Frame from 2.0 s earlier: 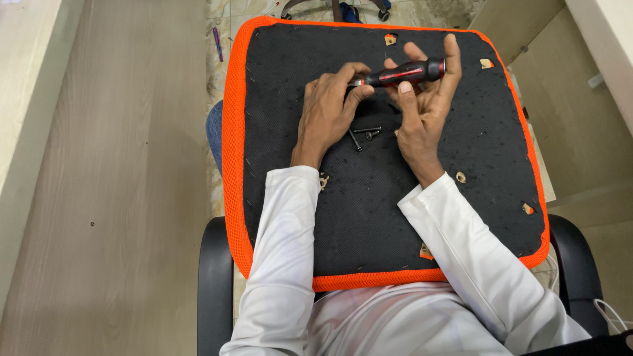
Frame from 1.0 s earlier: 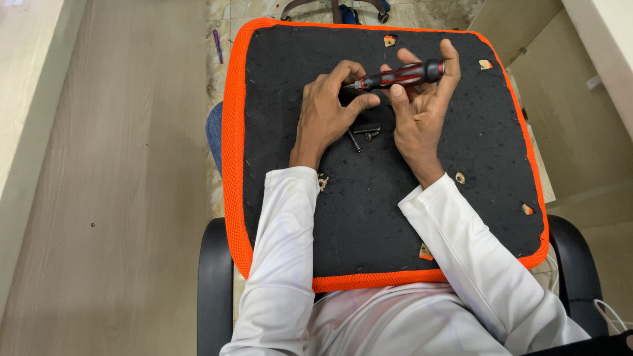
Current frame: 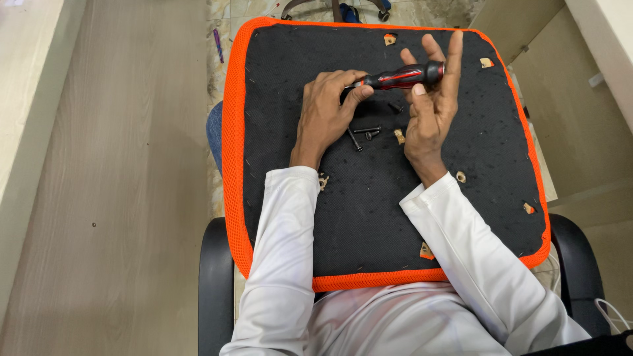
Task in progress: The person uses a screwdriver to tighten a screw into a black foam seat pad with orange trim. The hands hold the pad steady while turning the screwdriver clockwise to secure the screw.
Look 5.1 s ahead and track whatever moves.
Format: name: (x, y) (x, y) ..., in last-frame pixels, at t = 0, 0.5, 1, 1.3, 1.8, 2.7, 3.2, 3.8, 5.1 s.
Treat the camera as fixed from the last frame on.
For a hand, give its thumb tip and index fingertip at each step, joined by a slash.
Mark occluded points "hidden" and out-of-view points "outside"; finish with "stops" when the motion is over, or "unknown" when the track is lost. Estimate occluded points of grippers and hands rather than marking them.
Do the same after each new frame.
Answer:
left hand: (374, 89)/(365, 79) (375, 95)/(371, 81) (373, 95)/(364, 78) (374, 88)/(368, 73) (369, 89)/(365, 76) (374, 88)/(369, 76) (367, 78)/(365, 81) (370, 81)/(365, 84) (364, 77)/(361, 83)
right hand: (418, 88)/(458, 39) (406, 81)/(443, 60) (407, 85)/(442, 63) (405, 83)/(440, 62) (403, 82)/(441, 60) (398, 85)/(444, 59) (398, 86)/(441, 63) (395, 93)/(444, 63) (399, 84)/(438, 64)

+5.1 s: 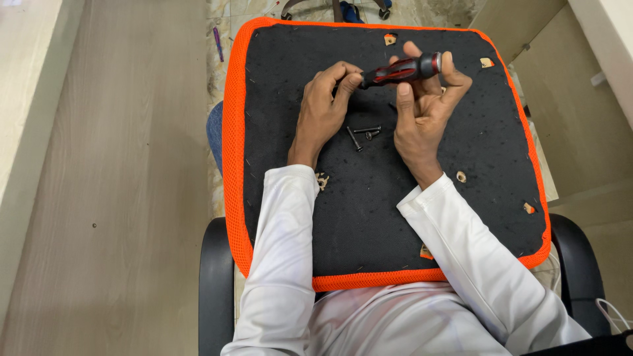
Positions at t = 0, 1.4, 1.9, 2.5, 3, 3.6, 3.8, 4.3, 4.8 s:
left hand: (365, 76)/(362, 82) (370, 79)/(365, 81) (380, 102)/(364, 79) (379, 95)/(361, 77) (377, 89)/(362, 74) (380, 93)/(361, 76) (369, 82)/(365, 83) stops

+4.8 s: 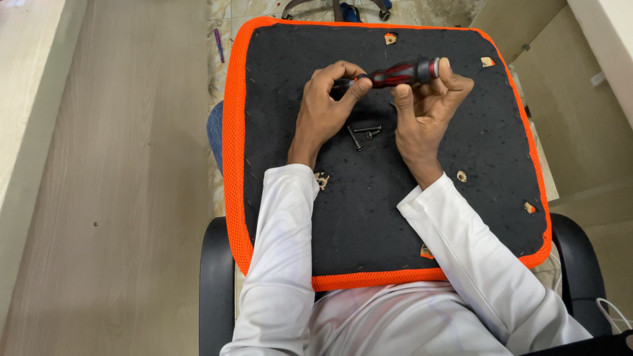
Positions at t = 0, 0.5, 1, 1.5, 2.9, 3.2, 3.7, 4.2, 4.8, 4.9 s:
left hand: (372, 85)/(363, 83) (373, 87)/(361, 82) (371, 85)/(364, 82) (372, 94)/(361, 79) (365, 74)/(358, 69) (376, 97)/(365, 79) (369, 81)/(363, 73) (376, 89)/(361, 73) (373, 89)/(362, 77) (368, 83)/(366, 80)
right hand: (397, 87)/(436, 70) (397, 85)/(438, 67) (399, 84)/(440, 67) (397, 85)/(442, 64) (403, 85)/(445, 59) (400, 85)/(439, 66) (402, 84)/(438, 66) (394, 88)/(443, 58) (403, 78)/(444, 48) (400, 82)/(443, 47)

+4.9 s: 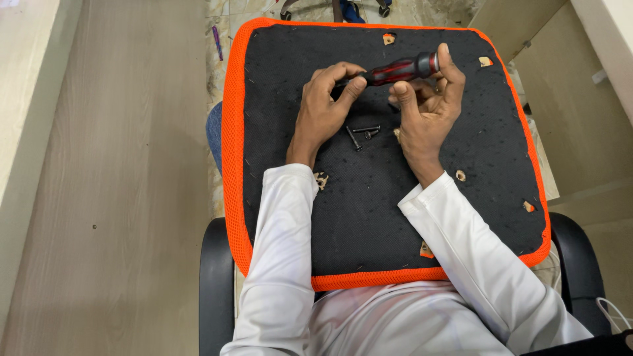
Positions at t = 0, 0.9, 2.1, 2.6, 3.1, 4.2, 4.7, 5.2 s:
left hand: (366, 82)/(364, 79) (372, 92)/(360, 81) (379, 100)/(361, 74) (374, 91)/(364, 80) (362, 76)/(360, 83) (375, 98)/(365, 83) (374, 94)/(362, 76) (378, 104)/(363, 72)
right hand: (399, 81)/(441, 46) (402, 84)/(437, 60) (399, 84)/(444, 58) (397, 88)/(443, 61) (397, 85)/(443, 58) (394, 87)/(442, 66) stops

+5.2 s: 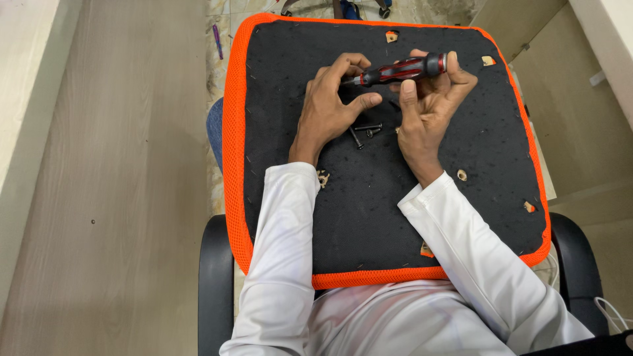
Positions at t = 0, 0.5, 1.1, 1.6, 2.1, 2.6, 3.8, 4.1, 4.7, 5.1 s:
left hand: (381, 102)/(367, 68) (370, 77)/(368, 71) (370, 76)/(366, 81) (372, 81)/(366, 79) (377, 87)/(366, 76) (379, 93)/(365, 80) (376, 81)/(368, 75) (377, 88)/(366, 79) (376, 85)/(366, 78) (384, 98)/(363, 63)

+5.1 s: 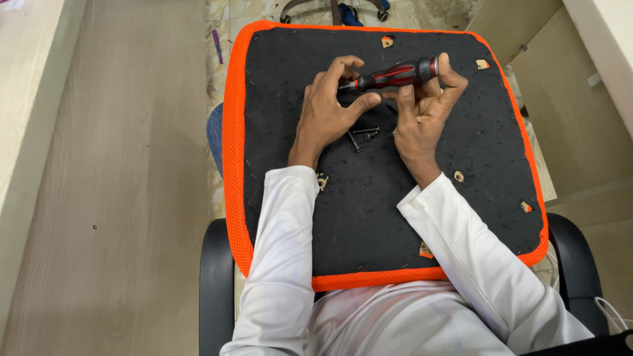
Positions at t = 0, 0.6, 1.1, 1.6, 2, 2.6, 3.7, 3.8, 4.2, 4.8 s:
left hand: (380, 102)/(360, 68) (378, 97)/(359, 75) (370, 87)/(364, 82) (372, 87)/(361, 83) (375, 94)/(361, 85) (378, 99)/(358, 79) (372, 93)/(359, 78) (370, 91)/(360, 80) stops

